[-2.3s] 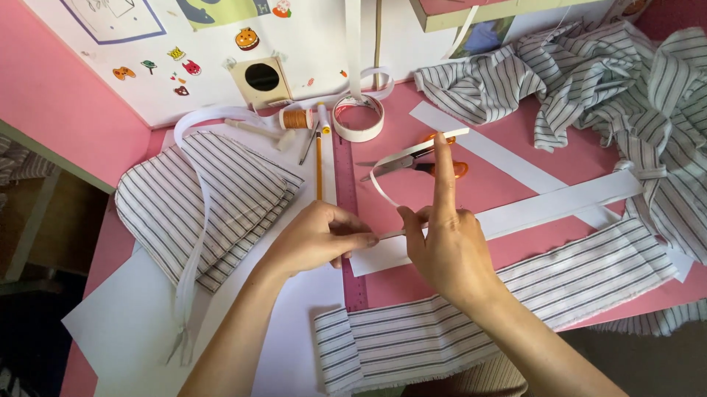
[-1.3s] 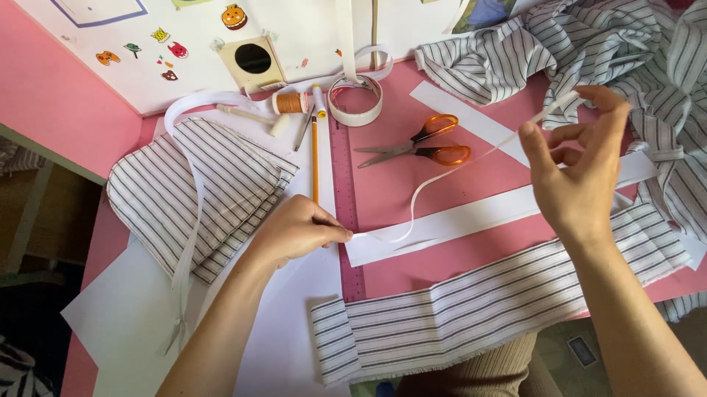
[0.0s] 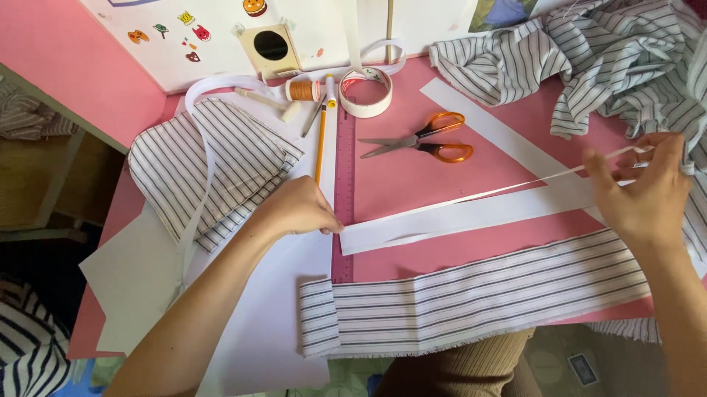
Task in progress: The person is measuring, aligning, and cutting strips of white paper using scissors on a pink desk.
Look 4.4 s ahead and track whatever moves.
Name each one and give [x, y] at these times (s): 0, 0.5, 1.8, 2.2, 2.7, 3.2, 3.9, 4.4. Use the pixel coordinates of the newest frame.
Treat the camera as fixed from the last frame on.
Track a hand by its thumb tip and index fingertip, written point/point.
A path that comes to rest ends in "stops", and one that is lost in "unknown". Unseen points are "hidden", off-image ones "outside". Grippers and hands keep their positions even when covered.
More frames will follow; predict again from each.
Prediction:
long white paper strip: [497, 211] [504, 210] [540, 206] [529, 206] [528, 205] [529, 205] [532, 206] [535, 207]
thin strip of white double-sided tape: [497, 191] [503, 194] [519, 194] [525, 192] [525, 189] [526, 187] [533, 191] [544, 180]
left hand: [338, 231]/[332, 235] [340, 230]/[332, 234] [385, 249]/[367, 220] [403, 257]/[365, 231] [410, 251]/[362, 223] [420, 253]/[374, 222] [418, 243]/[373, 220] [440, 249]/[411, 210]
right hand: [589, 153]/[640, 148] [588, 161]/[639, 158] [603, 167]/[651, 163] [597, 167]/[648, 162] [597, 159]/[648, 151] [597, 157]/[648, 147] [610, 158]/[663, 146] [633, 136]/[696, 122]

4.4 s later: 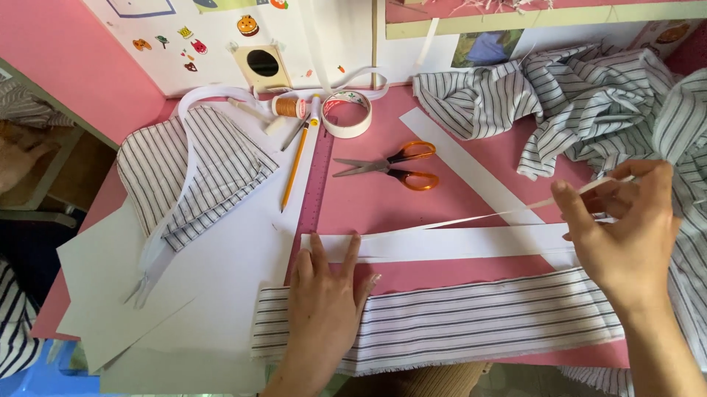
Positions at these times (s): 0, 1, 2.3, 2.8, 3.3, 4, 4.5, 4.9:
long white paper strip: [470, 243] [463, 244] [443, 237] [438, 237] [442, 239] [448, 237] [438, 236] [441, 236]
thin strip of white double-sided tape: [475, 218] [456, 210] [444, 223] [442, 224] [446, 227] [453, 225] [442, 225] [444, 225]
left hand: [376, 273]/[355, 232] [399, 270]/[377, 233] [415, 272]/[372, 224] [437, 275]/[409, 224] [474, 276]/[424, 224] [474, 273]/[432, 220] [480, 271]/[451, 219] [482, 260]/[459, 219]
right hand: [558, 185]/[614, 179] [536, 155]/[593, 138] [507, 208]/[549, 192] [510, 205]/[555, 201] [508, 209]/[554, 200] [526, 207]/[575, 225] [520, 214]/[572, 213] [513, 207]/[551, 215]

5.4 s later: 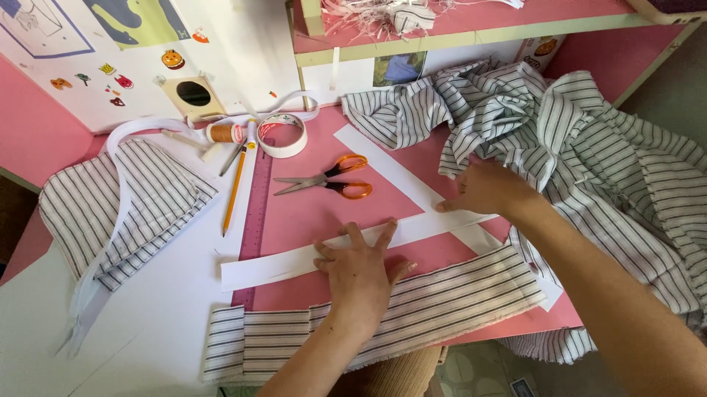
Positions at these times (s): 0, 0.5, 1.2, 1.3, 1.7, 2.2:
long white paper strip: [371, 236] [372, 237] [370, 239] [368, 241] [362, 244] [353, 250]
left hand: [412, 258]/[388, 217] [410, 260]/[387, 219] [412, 263]/[388, 220] [395, 269]/[358, 250] [403, 270]/[380, 225] [305, 303]/[252, 265]
right hand: [436, 210]/[471, 207] [455, 209]/[498, 183] [430, 225]/[419, 203] [390, 268]/[391, 221] [447, 229]/[466, 194] [445, 238]/[464, 199]

